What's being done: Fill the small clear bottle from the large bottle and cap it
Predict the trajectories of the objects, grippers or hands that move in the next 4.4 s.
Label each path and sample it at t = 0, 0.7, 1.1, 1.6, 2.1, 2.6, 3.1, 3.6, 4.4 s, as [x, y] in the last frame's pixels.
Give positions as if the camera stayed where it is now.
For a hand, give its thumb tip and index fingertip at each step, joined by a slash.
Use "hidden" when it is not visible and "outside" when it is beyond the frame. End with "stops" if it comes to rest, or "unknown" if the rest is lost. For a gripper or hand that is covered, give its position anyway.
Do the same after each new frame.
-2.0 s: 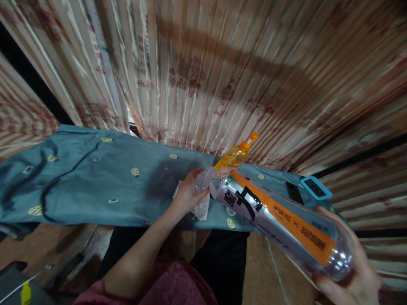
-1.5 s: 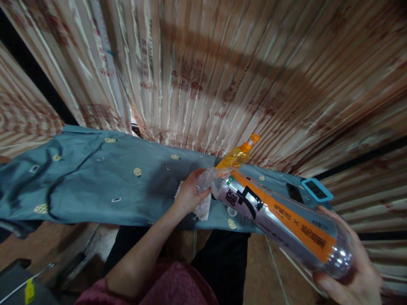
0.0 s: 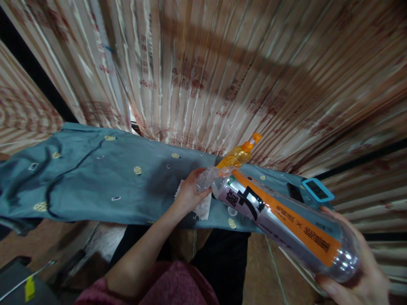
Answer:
right hand: [295, 266]/[324, 214] [309, 265]/[321, 217] [310, 268]/[324, 217] [306, 259]/[323, 214] [308, 265]/[322, 215] [315, 254]/[324, 211] [309, 252]/[324, 211] [311, 261]/[326, 214] [305, 266]/[327, 213]

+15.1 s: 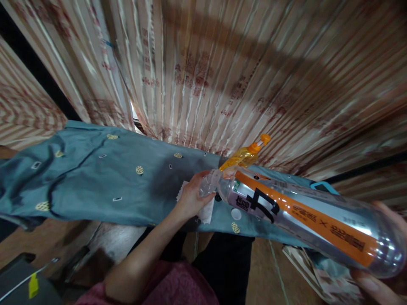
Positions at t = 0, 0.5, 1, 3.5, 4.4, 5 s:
large clear bottle with orange and silver label: [305, 219] [306, 218] [287, 212] [153, 207] [166, 228] [166, 222]
white bottle cap: [236, 214] [236, 214] [236, 214] [231, 216] [199, 257] [193, 245]
left hand: [212, 194]/[211, 175] [211, 194]/[211, 175] [212, 193]/[211, 175] [158, 215]/[151, 201] [152, 223]/[157, 202] [151, 219]/[156, 198]
right hand: [337, 253]/[383, 209] [340, 252]/[382, 204] [321, 246]/[327, 214] [220, 211]/[224, 206] [192, 249]/[196, 229] [190, 238]/[194, 211]

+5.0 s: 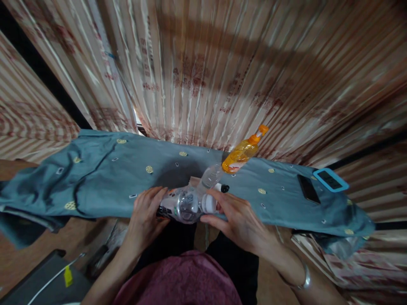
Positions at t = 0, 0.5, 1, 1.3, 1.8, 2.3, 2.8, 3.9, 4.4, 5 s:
large clear bottle with orange and silver label: [181, 206] [174, 199] [161, 157] stops
white bottle cap: [210, 203] [201, 194] [159, 137] stops
small black cap: [225, 188] [225, 188] [225, 188] [225, 188] [230, 188] [223, 167] [218, 165] stops
left hand: [165, 211]/[168, 191] [164, 205]/[158, 184] [173, 171]/[156, 161] [172, 173]/[157, 166] [166, 190]/[155, 183] [215, 187]/[208, 168] stops
right hand: [203, 217]/[204, 196] [194, 210]/[198, 187] [227, 205]/[230, 198] [227, 196]/[231, 190] [222, 186]/[225, 183] [222, 173]/[215, 166] [213, 172]/[217, 172] [211, 172]/[214, 168] stops

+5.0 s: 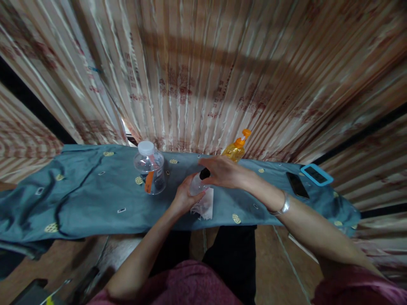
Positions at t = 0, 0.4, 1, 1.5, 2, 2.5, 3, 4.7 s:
small clear bottle with pink label: [198, 184] [198, 184] [196, 186] [197, 186] [205, 193] [204, 194] [206, 194] [223, 172]
small black cap: [205, 174] [203, 173] [199, 171] [206, 175] [214, 177] [215, 177] [212, 181] [230, 160]
white paper tissue: [204, 205] [204, 205] [205, 210] [218, 192] [218, 182] [218, 181] [217, 207] [217, 206]
left hand: [205, 192]/[200, 175] [204, 192]/[200, 176] [204, 189]/[196, 175] [206, 194]/[201, 175] [209, 205]/[201, 182] [210, 203]/[202, 184] [212, 203]/[200, 181] [231, 180]/[223, 167]
right hand: [200, 180]/[202, 172] [202, 176]/[205, 171] [203, 194]/[205, 191] [215, 181]/[213, 175] [203, 177]/[205, 176] [204, 181]/[212, 174] [215, 191]/[209, 188] [218, 182]/[223, 178]

